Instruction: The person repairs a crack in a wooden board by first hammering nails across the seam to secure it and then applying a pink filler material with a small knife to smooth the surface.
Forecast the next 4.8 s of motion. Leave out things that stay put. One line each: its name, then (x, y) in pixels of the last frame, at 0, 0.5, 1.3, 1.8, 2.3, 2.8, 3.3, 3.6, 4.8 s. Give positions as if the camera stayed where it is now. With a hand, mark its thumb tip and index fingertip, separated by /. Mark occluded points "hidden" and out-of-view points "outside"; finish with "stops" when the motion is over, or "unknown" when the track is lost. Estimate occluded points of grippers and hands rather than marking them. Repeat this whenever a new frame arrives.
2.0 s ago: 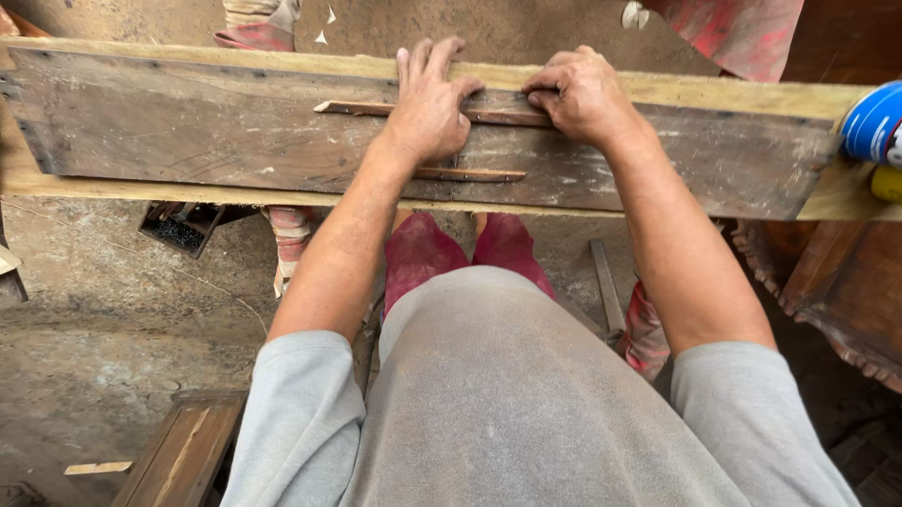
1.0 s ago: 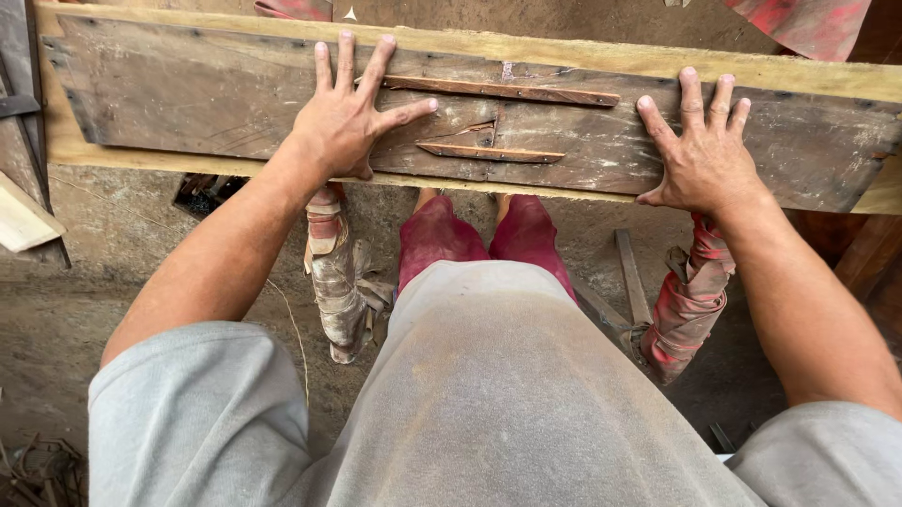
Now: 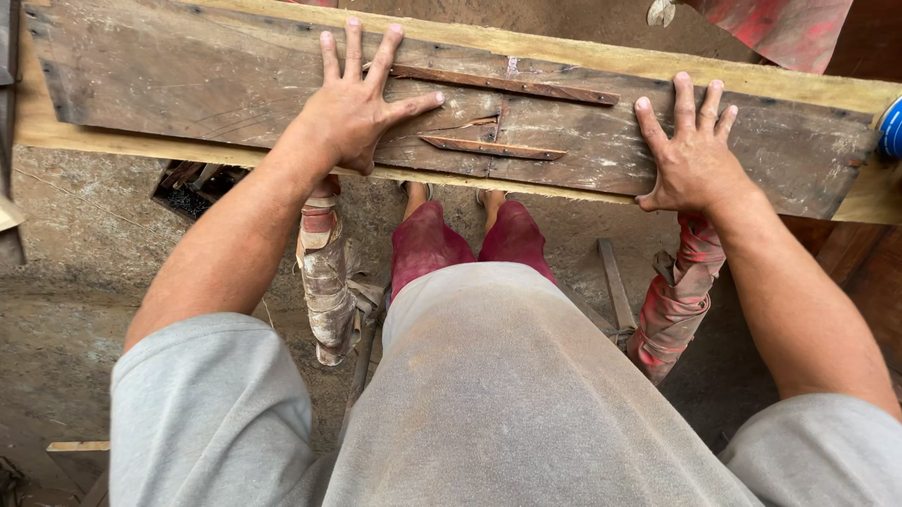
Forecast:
dark cracked wooden board: (472, 110) (472, 110) (437, 133) (434, 125) (436, 125) (456, 115) (477, 114) (461, 138) hidden
left hand: (360, 174)/(442, 96) (400, 155)/(420, 110) (471, 178)/(454, 162) (472, 181)/(457, 163) (394, 169)/(368, 125) (366, 115)/(362, 65) (534, 118)/(529, 77) (486, 127)/(478, 73) (244, 205)/(245, 199)
right hand: (640, 210)/(638, 104) (650, 197)/(656, 90) (610, 114)/(659, 70) (618, 119)/(660, 87) (633, 125)/(654, 105) (665, 125)/(689, 113) (660, 122)/(672, 97) (629, 112)/(632, 72) unknown

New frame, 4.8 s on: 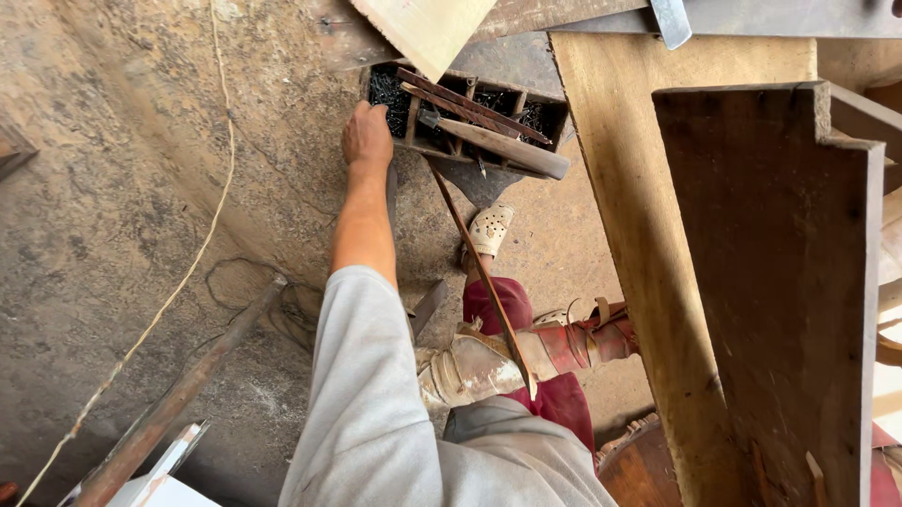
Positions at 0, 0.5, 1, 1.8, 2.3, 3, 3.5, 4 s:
dark cracked wooden board: hidden (760, 282) (704, 304) (663, 418) (666, 433) (658, 324) (631, 318) (627, 311)
claw hammer with wooden handle: (490, 142) (490, 142) (490, 142) (490, 142) (490, 142) (453, 144) (434, 151) (418, 323)
left hand: (381, 111)/(385, 104) (377, 106)/(377, 105) (362, 116)/(356, 118) (514, 398)/(523, 399) outside (486, 190)/(489, 188) (487, 189)/(480, 185) (448, 359)/(461, 375)

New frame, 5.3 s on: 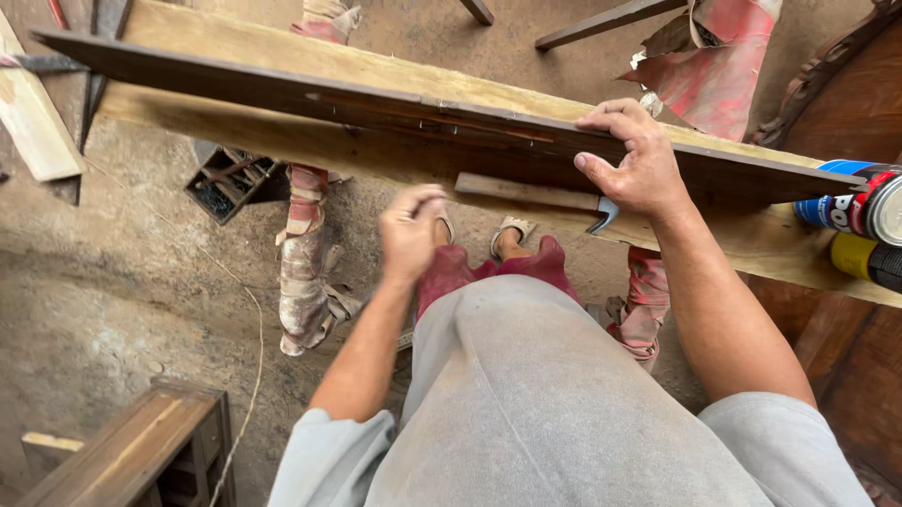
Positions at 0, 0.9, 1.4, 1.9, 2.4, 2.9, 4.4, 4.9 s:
dark cracked wooden board: (444, 124) (406, 102) (386, 119) (393, 131) (353, 121) (390, 155) hidden hidden
claw hammer with wooden handle: (543, 196) (537, 177) (618, 290) (586, 196) (590, 150) (581, 169) hidden hidden
left hand: (441, 198)/(444, 191) (368, 69)/(373, 70) (360, 102)/(363, 94) (353, 117)/(359, 107) (293, 133)/(289, 131) (295, 154)/(299, 144) unknown
right hand: (581, 160)/(583, 125) (516, 159)/(527, 167) (584, 309)/(622, 258) (525, 192)/(567, 188) (532, 173)/(573, 164) (536, 176)/(580, 168) unknown

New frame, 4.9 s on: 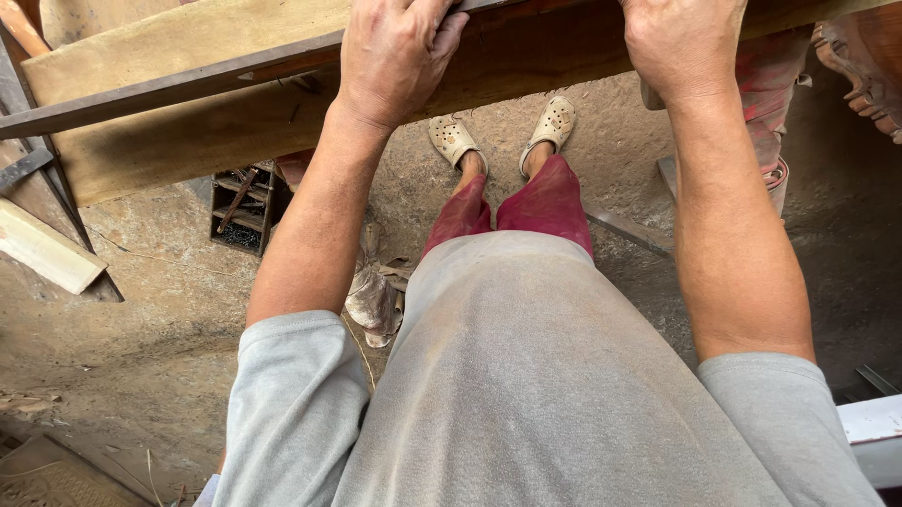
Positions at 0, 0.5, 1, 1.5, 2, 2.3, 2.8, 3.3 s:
claw hammer with wooden handle: hidden hidden outside (627, 78) (621, 57) (563, 50) (582, 38) (625, 51)

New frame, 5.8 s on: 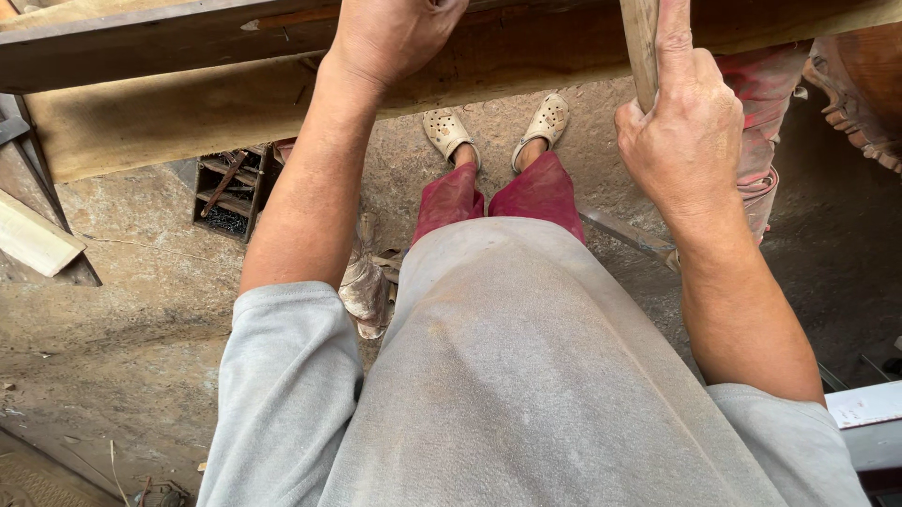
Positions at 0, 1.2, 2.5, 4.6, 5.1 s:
dark cracked wooden board: hidden (503, 5) (489, 4) hidden outside
claw hammer with wooden handle: (641, 49) (641, 29) (599, 3) hidden outside
right hand: (642, 106)/outside (648, 85)/outside (599, 95)/outside unknown

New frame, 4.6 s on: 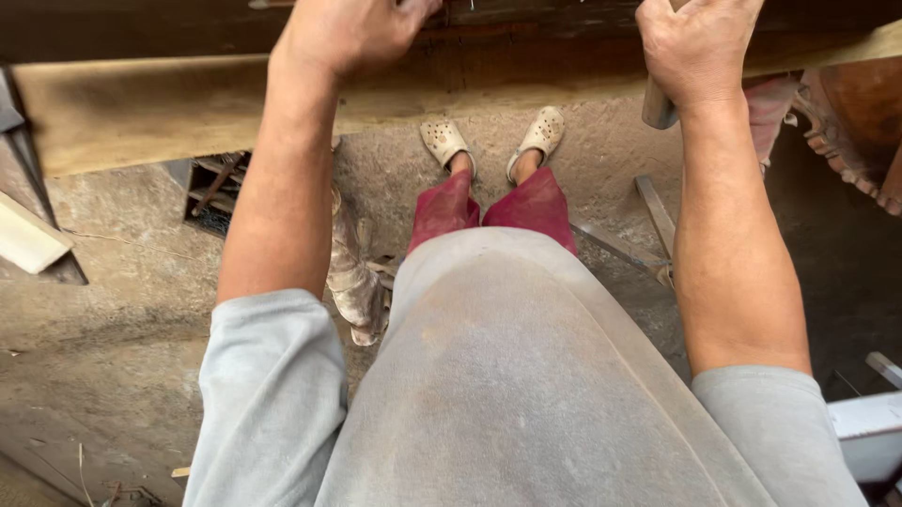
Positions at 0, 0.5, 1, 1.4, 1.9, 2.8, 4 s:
dark cracked wooden board: hidden (487, 20) (492, 18) (485, 36) (485, 34) (484, 46) (430, 79)
claw hammer with wooden handle: hidden (664, 45) (674, 18) (623, 49) (594, 52) (616, 74) (675, 85)

